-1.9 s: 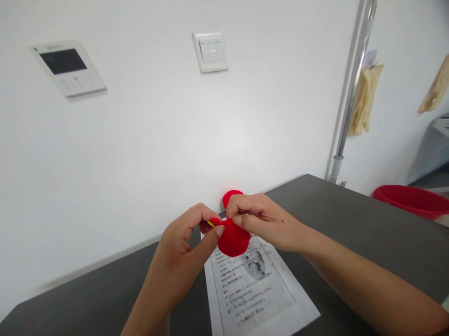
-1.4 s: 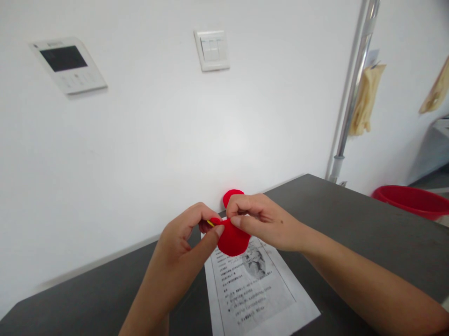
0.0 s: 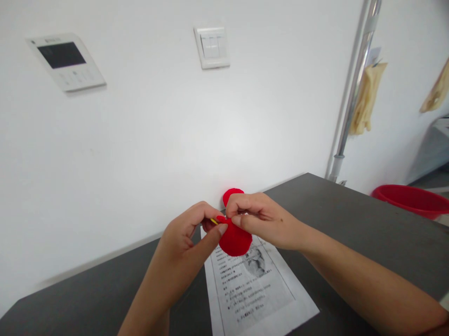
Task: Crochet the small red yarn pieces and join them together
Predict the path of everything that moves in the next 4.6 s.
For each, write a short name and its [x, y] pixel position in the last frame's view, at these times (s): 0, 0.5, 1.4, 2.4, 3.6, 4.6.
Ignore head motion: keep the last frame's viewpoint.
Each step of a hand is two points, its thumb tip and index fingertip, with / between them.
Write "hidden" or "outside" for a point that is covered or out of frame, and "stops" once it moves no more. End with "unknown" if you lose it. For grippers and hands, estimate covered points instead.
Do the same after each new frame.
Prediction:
small red crocheted piece with yellow stitch marker: [235, 238] [235, 237] [236, 239] [235, 230] [233, 226] [233, 226]
left hand: [222, 223]/[225, 232] [221, 225]/[225, 231] [225, 225]/[225, 225] [227, 218]/[226, 217] stops

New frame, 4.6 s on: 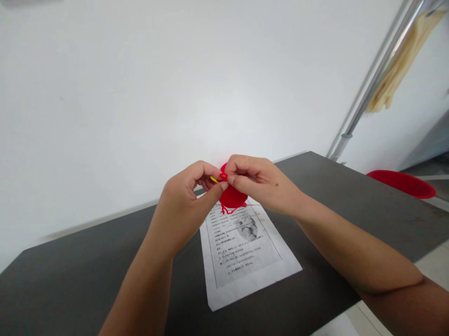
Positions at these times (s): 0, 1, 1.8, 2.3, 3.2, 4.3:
small red crocheted piece with yellow stitch marker: [233, 192] [230, 190] [219, 169] [216, 168] [213, 168] [223, 174]
left hand: [222, 182]/[224, 183] [222, 179]/[220, 179] [214, 165]/[210, 172] [218, 164]/[213, 171] [222, 164]/[220, 175] [225, 165]/[227, 174]
right hand: [229, 181]/[235, 188] [225, 177]/[232, 185] [218, 176]/[227, 182] [221, 170]/[228, 187] [220, 181]/[232, 191] [231, 176]/[244, 193]

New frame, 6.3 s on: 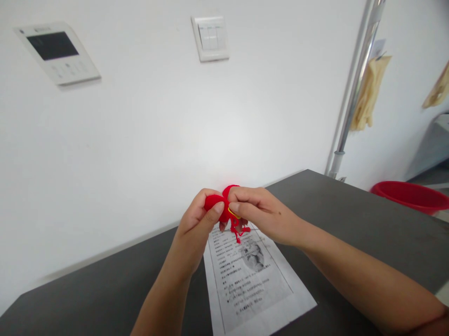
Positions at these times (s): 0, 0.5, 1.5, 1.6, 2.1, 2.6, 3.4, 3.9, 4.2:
left hand: [225, 200]/[226, 208] [224, 202]/[225, 210] [224, 204]/[225, 213] [224, 205]/[225, 213] [226, 205]/[225, 213] [228, 207]/[227, 216] [230, 207]/[230, 215] [226, 203]/[228, 216] [226, 204]/[226, 218]
right hand: [229, 208]/[236, 223] [229, 207]/[244, 221] [231, 206]/[249, 219] [232, 206]/[248, 219] [231, 206]/[244, 220] [231, 207]/[246, 219] [234, 206]/[244, 218] [235, 203]/[240, 216] [236, 203]/[242, 216]

